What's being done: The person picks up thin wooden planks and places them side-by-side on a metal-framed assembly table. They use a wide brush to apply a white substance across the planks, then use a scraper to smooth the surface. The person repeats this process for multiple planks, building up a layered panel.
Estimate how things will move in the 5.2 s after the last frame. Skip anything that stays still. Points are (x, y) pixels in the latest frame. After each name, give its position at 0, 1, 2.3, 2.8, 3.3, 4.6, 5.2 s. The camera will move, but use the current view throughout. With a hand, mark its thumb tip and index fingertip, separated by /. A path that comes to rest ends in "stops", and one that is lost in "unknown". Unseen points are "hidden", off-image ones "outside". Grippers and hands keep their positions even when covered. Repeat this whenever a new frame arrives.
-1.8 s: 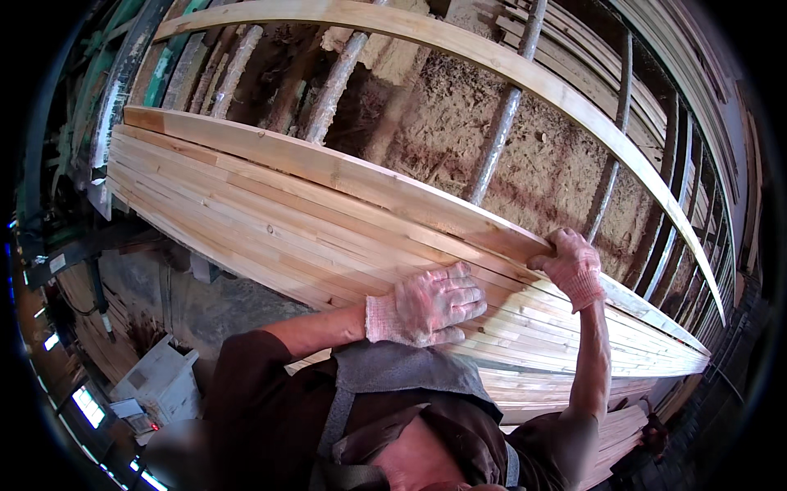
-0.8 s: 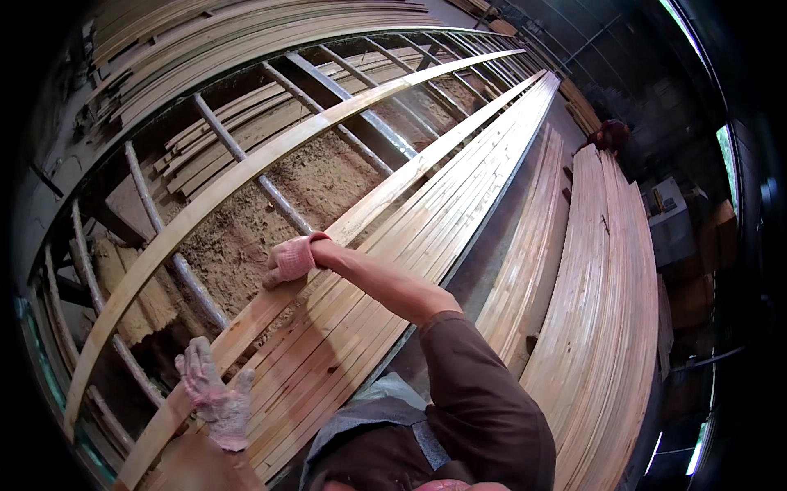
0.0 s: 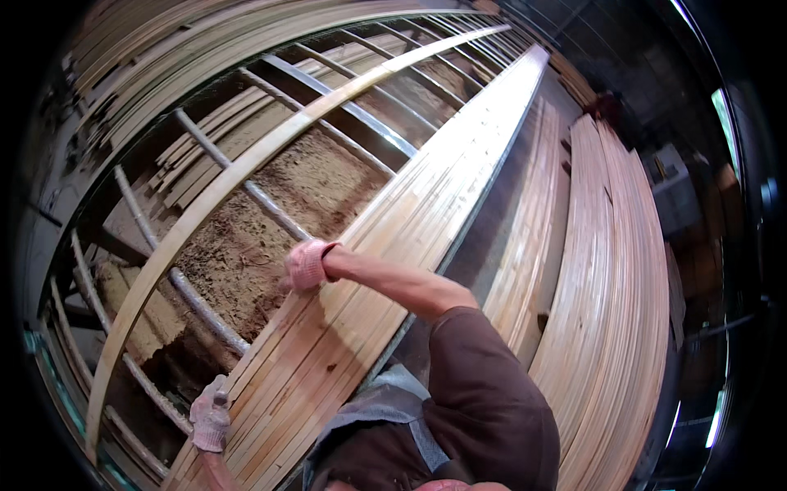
bundle of long wooden planks: hidden (556, 436) (542, 473) (549, 469) (568, 444) (434, 425) (339, 365)
left hand: (226, 397)/(219, 384) (381, 451)/(371, 438) outside outside outside outside outside
right hand: (275, 285)/(302, 276) outside outside outside outside (503, 382)/(471, 373) (320, 419)/(343, 380)

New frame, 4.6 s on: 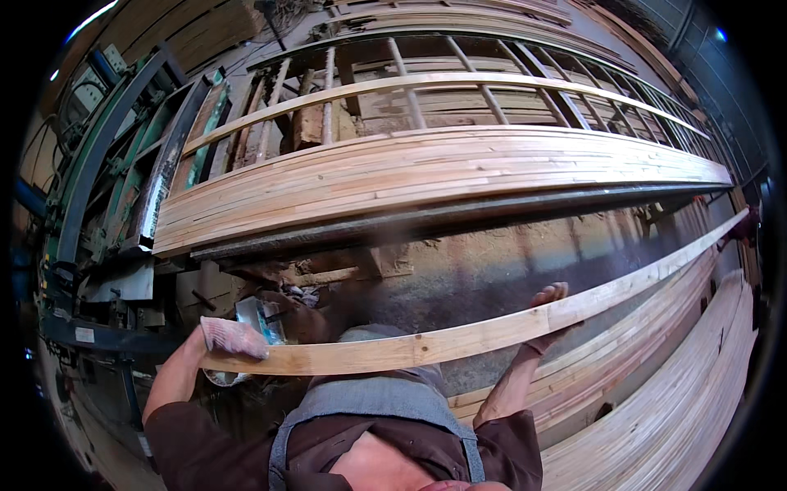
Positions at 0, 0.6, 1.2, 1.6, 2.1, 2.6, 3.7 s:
bundle of long wooden planks: (492, 335) (486, 184) (427, 89) (410, 103) (328, 179) (370, 169) hidden
left hand: (260, 358)/(259, 358) (289, 236)/(280, 172) (225, 164)/(232, 125) (238, 172)/(244, 144) (274, 176)/(276, 171) (318, 154)/(297, 142) (346, 437)/(362, 431)
right hand: (583, 320)/(565, 288) (448, 189)/(480, 194) (374, 102)/(363, 108) (352, 117)/(345, 131) (365, 118)/(369, 119) (363, 143)/(380, 149) (284, 313)/(283, 305)

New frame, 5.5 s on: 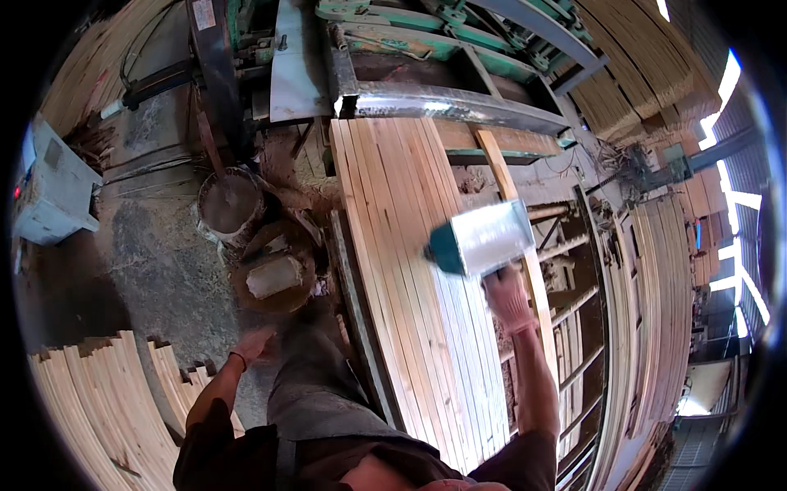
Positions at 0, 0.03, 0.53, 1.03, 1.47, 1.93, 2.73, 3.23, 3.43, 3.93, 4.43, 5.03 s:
teal glue applicator with hopper: (482, 239) (471, 214) (426, 112) (487, 409) (465, 366) (381, 104) (387, 120) (389, 179) (429, 367) outside (515, 375) (523, 454)
left hand: (269, 334)/(273, 342) (269, 331)/(272, 339) (252, 317)/(257, 326) (276, 373)/(273, 374) (268, 356)/(272, 361) (239, 340)/(246, 348) (242, 333)/(247, 340) (249, 333)/(253, 339) (272, 345)/(274, 352) (291, 395)/(286, 398) (277, 397)/(279, 404) (313, 440)/(317, 440)
right hand: (486, 280)/(486, 288) (479, 251)/(480, 261) (425, 137)/(428, 151) (483, 433)/(483, 433) (468, 394)/(471, 398) (377, 138)/(385, 146) (387, 159)/(394, 162) (385, 223)/(393, 225) (424, 402)/(425, 398) outside (506, 399)/(503, 393) (513, 467)/(515, 457)

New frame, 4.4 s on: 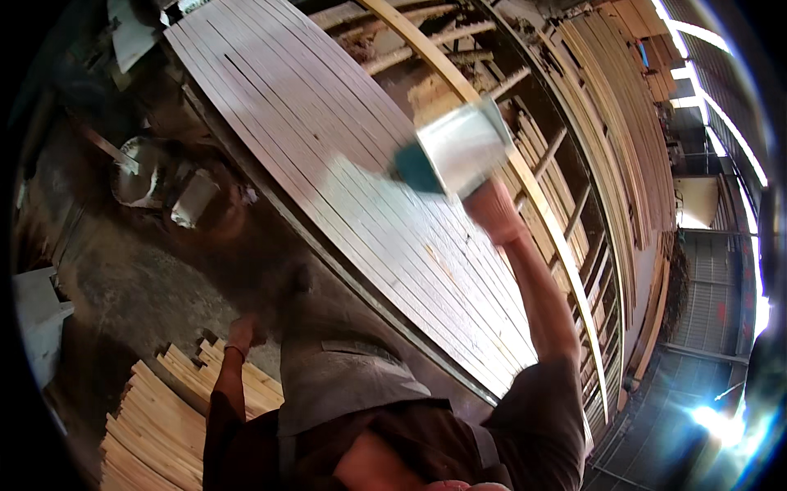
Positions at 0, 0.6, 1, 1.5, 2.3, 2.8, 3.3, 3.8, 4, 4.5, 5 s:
teal glue applicator with hopper: (455, 150) (520, 250) (558, 388) (555, 375) (538, 335) (467, 203) (540, 305) (577, 387) (575, 386) (586, 408) (592, 408)
left hand: (250, 311)/(258, 320) (302, 338)/(309, 338) (496, 345)/(482, 319) (507, 286)/(482, 256) (481, 408)/(472, 396) (430, 424)/(414, 415) (451, 420)/(435, 411) (494, 439)/(486, 432) (494, 454)/(485, 449) (559, 463)/(562, 458) (584, 474)/(585, 470)
right hand: (461, 186)/(456, 182) (520, 278)/(518, 266) (553, 400)/(555, 392) (552, 388)/(551, 381) (536, 359)/(539, 355) (473, 236)/(474, 222) (539, 325)/(540, 313) (578, 395)/(578, 389) (574, 395)/(573, 389) (583, 414)/(582, 410) (589, 414)/(590, 408)

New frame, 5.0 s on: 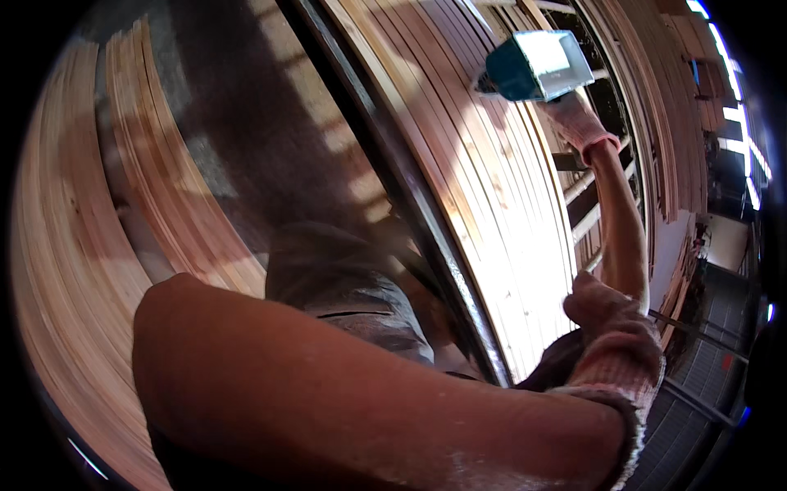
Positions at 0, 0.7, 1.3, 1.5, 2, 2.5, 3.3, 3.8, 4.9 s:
teal glue applicator with hopper: (537, 66) (592, 257) (576, 307) (572, 358) (569, 370) (559, 436) (555, 443) (553, 451) (521, 439)
left hand: (559, 409)/(566, 380) (522, 458)/(522, 450) (380, 401)/(371, 390) (361, 393)/(353, 390) (378, 440)/(375, 445) (427, 448)/(424, 453) (442, 464)/(440, 467) (459, 467)/(456, 467) (431, 473)/(432, 474)
right hand: (538, 96)/(542, 92) (578, 283)/(583, 266) (574, 329)/(574, 318) (569, 376)/(569, 366) (561, 383)/(561, 376) (560, 442)/(559, 437) (553, 451)/(554, 446) (549, 460)/(550, 455) (543, 431)/(544, 428)

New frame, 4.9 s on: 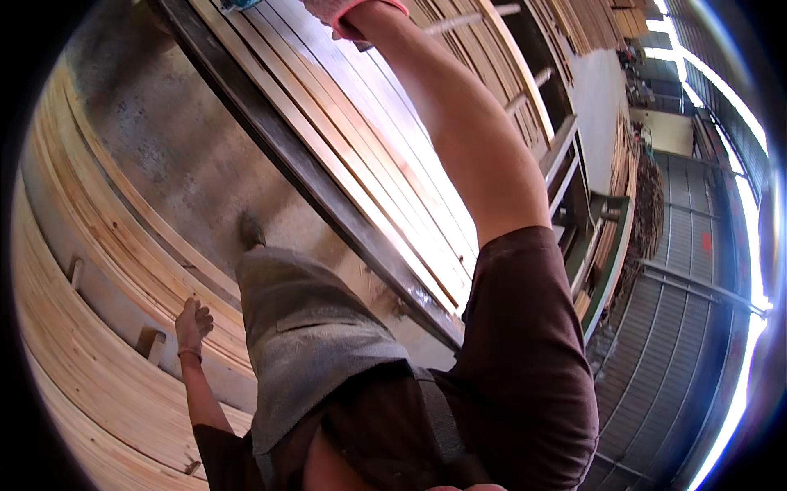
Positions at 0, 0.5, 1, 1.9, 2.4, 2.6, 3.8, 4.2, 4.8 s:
teal glue applicator with hopper: (240, 4) (486, 267) (493, 265) (512, 232) (520, 307) (485, 307) (454, 309) (483, 291) (490, 213)
left hand: (193, 295)/(201, 305) (317, 239)/(286, 204) (355, 241)/(327, 199) (249, 321)/(249, 333) (247, 357)/(250, 365) (247, 349)/(246, 361) (186, 270)/(192, 283) (217, 271)/(218, 283) (190, 258)/(196, 274)
right hand: (328, 7)/(328, 2) (485, 288)/(483, 271) (496, 290)/(495, 275) (505, 261)/(506, 244) (511, 330)/(513, 318) (488, 327)/(482, 313) (461, 329)/(463, 308) (487, 318)/(489, 312) (485, 251)/(482, 240)

